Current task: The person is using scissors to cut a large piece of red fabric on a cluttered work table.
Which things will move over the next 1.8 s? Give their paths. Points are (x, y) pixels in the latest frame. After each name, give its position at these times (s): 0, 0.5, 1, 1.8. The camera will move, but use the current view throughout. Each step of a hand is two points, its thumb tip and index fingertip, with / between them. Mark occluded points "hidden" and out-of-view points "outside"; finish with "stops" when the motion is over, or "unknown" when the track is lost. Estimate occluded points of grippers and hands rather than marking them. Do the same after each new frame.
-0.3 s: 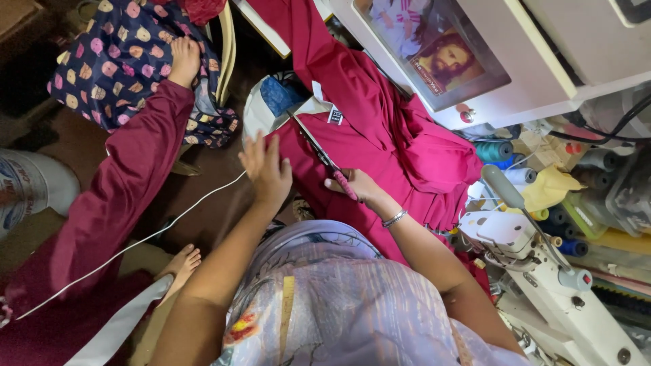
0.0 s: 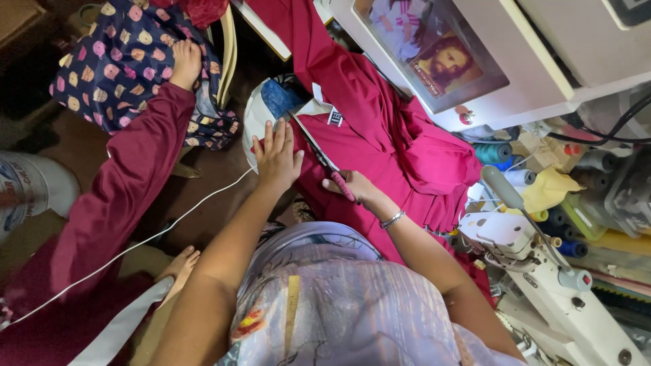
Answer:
pink-handled scissors: (328, 164) (326, 162) (324, 160) (359, 137)
left hand: (301, 152)/(289, 124) (300, 141)/(284, 117) (299, 144)/(283, 116) (287, 143)/(266, 126)
right hand: (322, 185)/(333, 188) (319, 182)/(330, 186) (320, 183)/(329, 183) (364, 167)/(375, 167)

